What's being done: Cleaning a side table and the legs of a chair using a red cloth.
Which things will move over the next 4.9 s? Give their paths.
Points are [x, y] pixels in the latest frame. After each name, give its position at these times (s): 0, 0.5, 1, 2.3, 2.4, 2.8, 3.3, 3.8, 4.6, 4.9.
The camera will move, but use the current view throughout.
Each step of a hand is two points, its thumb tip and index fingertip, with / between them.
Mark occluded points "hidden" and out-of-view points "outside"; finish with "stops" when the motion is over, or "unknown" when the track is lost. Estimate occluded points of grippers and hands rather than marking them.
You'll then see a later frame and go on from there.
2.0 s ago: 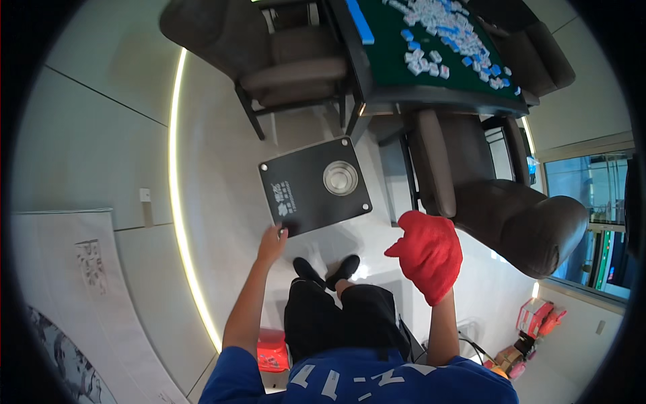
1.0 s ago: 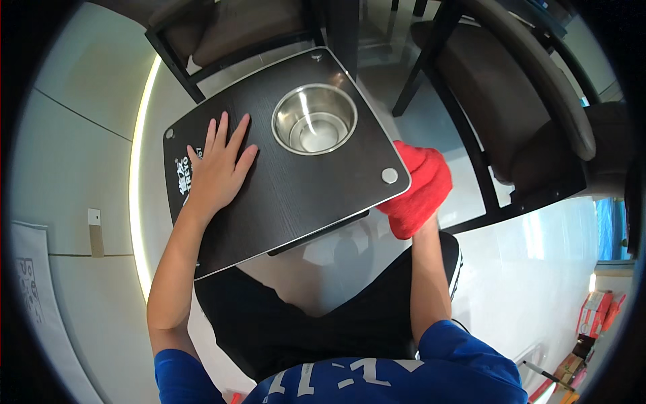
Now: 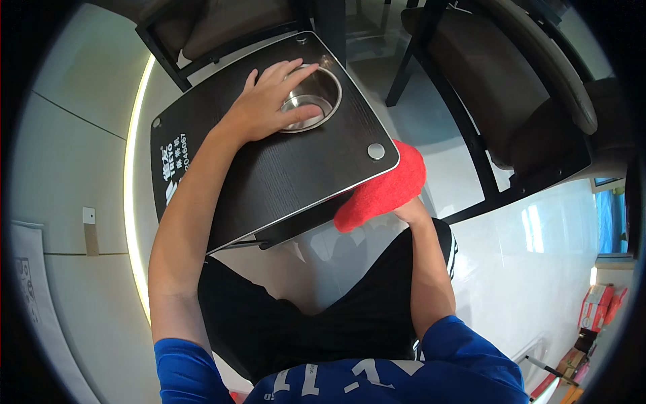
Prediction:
red cloth: [392, 188] [405, 188] [392, 201] [422, 181] [409, 184] [392, 198] [360, 202] [352, 200] [355, 194] [358, 198]
black side table with steel cup holder: [268, 149] [262, 151] [261, 154] [259, 152] [261, 151] [263, 148] [266, 147] [264, 147] [281, 143] [283, 145]
left hand: [315, 118]/[313, 69] [324, 109]/[318, 70] [326, 106]/[317, 69] [321, 95]/[309, 61] [321, 96]/[310, 62] [319, 97]/[310, 63] [317, 90]/[306, 59] [310, 85]/[300, 55] [201, 76]/[198, 83] [199, 77]/[193, 87]
right hand: [368, 200]/[370, 173] [361, 175]/[367, 159] [346, 189]/[353, 176] [379, 170]/[386, 153] [377, 168]/[383, 145] [358, 179]/[368, 169] [347, 186]/[351, 180] [370, 155]/[373, 140] [351, 181]/[353, 168] [348, 190]/[356, 187]

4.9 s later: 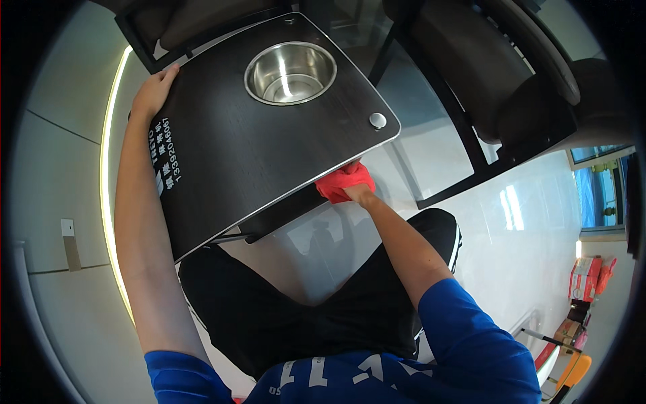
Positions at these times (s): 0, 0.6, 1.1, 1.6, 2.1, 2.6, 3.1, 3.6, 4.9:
red cloth: [343, 181] [341, 180] [343, 174] [362, 97] [339, 108] [352, 149] [340, 144] [326, 176] [334, 142]
black side table with steel cup holder: [262, 131] [262, 130] [265, 132] [241, 130] [201, 152] [216, 154] [241, 102] [245, 91] [237, 85]
left hand: [175, 65]/[167, 77] [172, 67]/[168, 75] [171, 69]/[166, 77] [149, 89]/[142, 102] [117, 178]/[121, 197] [128, 212]/[144, 215] [148, 141]/[159, 153] [154, 129]/[173, 144] [159, 129]/[154, 137]
right hand: [332, 174]/[339, 170] [333, 164]/[333, 155] [350, 139]/[350, 127] [334, 94]/[332, 91] [358, 93]/[347, 90] [351, 149]/[339, 132] [322, 137]/[326, 116] [322, 161]/[327, 146] [329, 127]/[336, 108]

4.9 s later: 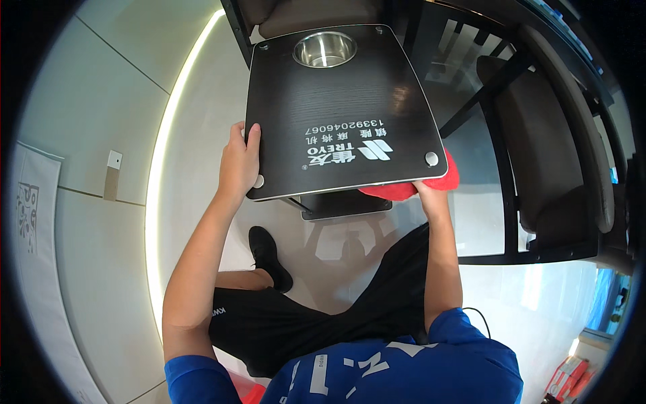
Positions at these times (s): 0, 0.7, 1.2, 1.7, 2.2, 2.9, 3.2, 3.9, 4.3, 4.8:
red cloth: [404, 188] [389, 205] [395, 197] [388, 206] [400, 203] [433, 185] [410, 212] [386, 222] [397, 162] [390, 179]
black side table with steel cup holder: [338, 109] [350, 108] [338, 108] [337, 113] [312, 152] [319, 142] [315, 125] [317, 134] [324, 106] [319, 108]
left hand: [257, 124]/[246, 125] [268, 121]/[257, 122] [253, 112]/[246, 111] [249, 92]/[247, 79] [206, 194]/[218, 154] [252, 189]/[279, 161] [253, 166]/[286, 136] [315, 196]/[341, 163] [276, 178]/[298, 127] [270, 156]/[249, 114]
right hand: [404, 174]/[415, 158] [385, 192]/[398, 186] [397, 177]/[408, 167] [378, 192]/[386, 189] [386, 191]/[385, 186] [417, 189]/[428, 174] [393, 223]/[402, 201] [389, 203]/[395, 186] [395, 147]/[404, 138] [382, 167]/[389, 167]

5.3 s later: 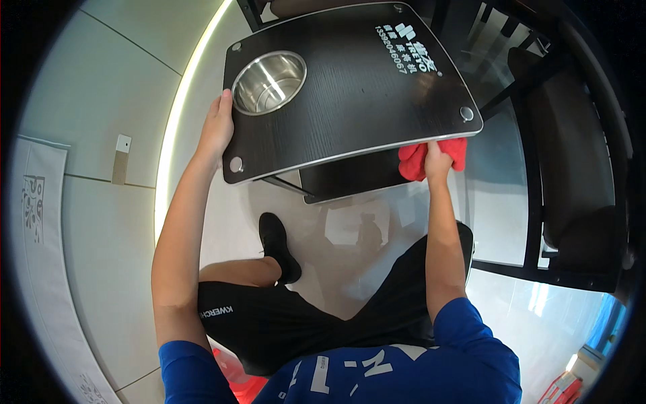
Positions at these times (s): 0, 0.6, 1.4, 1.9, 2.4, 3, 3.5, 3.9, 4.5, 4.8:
red cloth: [426, 158] [410, 178] [289, 193] [286, 214] [350, 221] [431, 229] [386, 240] [396, 225] [443, 223] [429, 235]
black side table with steel cup holder: [343, 89] [344, 98] [346, 97] [342, 105] [342, 131] [331, 132] stops
left hand: [226, 87]/[226, 97] [242, 29]/[238, 31] [240, 34]/[239, 42] [230, 56]/[224, 59] [242, 226]/[228, 227] [253, 91]/[233, 113] [253, 83]/[236, 101] [250, 84]/[229, 93] [257, 74]/[240, 65] [253, 63]/[237, 55]
right hand: [428, 133]/[429, 127] [406, 157]/[417, 154] [260, 208]/[262, 194] [266, 219]/[269, 196] [405, 209]/[407, 197] [390, 227]/[398, 210] [386, 212]/[389, 205] [375, 218]/[386, 209] [396, 221]/[411, 198] [391, 218]/[406, 203]

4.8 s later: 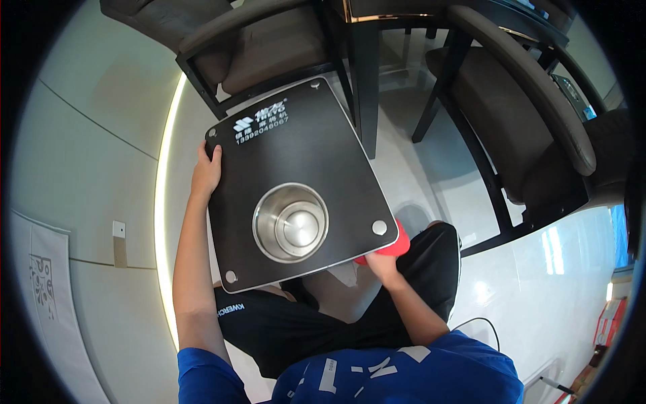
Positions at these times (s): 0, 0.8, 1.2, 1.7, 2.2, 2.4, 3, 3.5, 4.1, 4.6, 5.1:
red cloth: [397, 244] [272, 296] [320, 262] [328, 157] [384, 166] [427, 158] [400, 171] [344, 136] [364, 130] [401, 107] [395, 128]
black side table with steel cup holder: [295, 182] [307, 187] [286, 171] [251, 122] [249, 121] [245, 118] [245, 122] [248, 120] [247, 129] [246, 130] [247, 117]
left hand: [217, 145]/[202, 139] [241, 105]/[235, 122] [203, 132]/[196, 150] [183, 143]/[181, 167] [245, 159]/[224, 129] [236, 164]/[237, 129] [215, 170]/[227, 142] [221, 166]/[233, 139] [218, 175]/[228, 148] [215, 183]/[219, 151] [287, 161]/[281, 126]
right hand: [359, 241]/[368, 224] [265, 304]/[262, 288] [285, 275]/[288, 246] [307, 149]/[313, 144] [369, 165]/[367, 163] [443, 147]/[422, 144] [411, 140]/[395, 143] [315, 128]/[325, 135] [370, 124]/[369, 122] [407, 96]/[400, 92] [411, 136]/[409, 134]

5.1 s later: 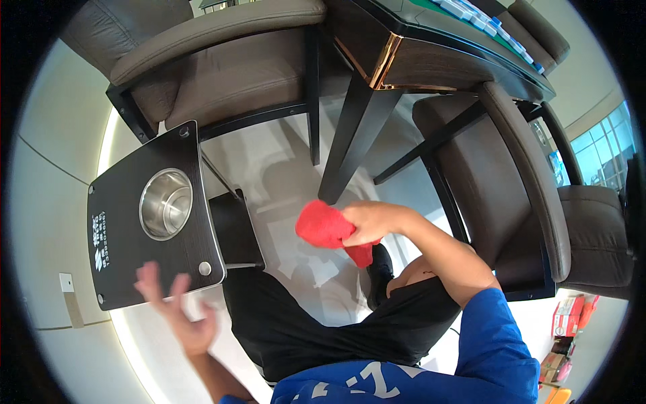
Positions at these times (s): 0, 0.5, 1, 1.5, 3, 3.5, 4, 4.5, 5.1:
red cloth: [329, 228] [350, 238] [342, 201] [357, 164] [368, 131] [366, 133] [370, 140] [367, 144] [367, 145]
left hand: [199, 303]/[181, 274] [344, 245]/[345, 220] [355, 195]/[345, 174] [320, 149]/[310, 124] [381, 115]/[368, 82] [380, 113]/[364, 84] [400, 115]/[361, 74] [397, 110]/[362, 82] [396, 114]/[358, 86]
right hand: [348, 244]/[347, 236] [364, 247]/[359, 239] [354, 207]/[366, 170] [411, 153]/[403, 140] [356, 137]/[380, 93] [351, 137]/[381, 94] [345, 134]/[391, 99] [350, 136]/[381, 94] [350, 141]/[383, 98]

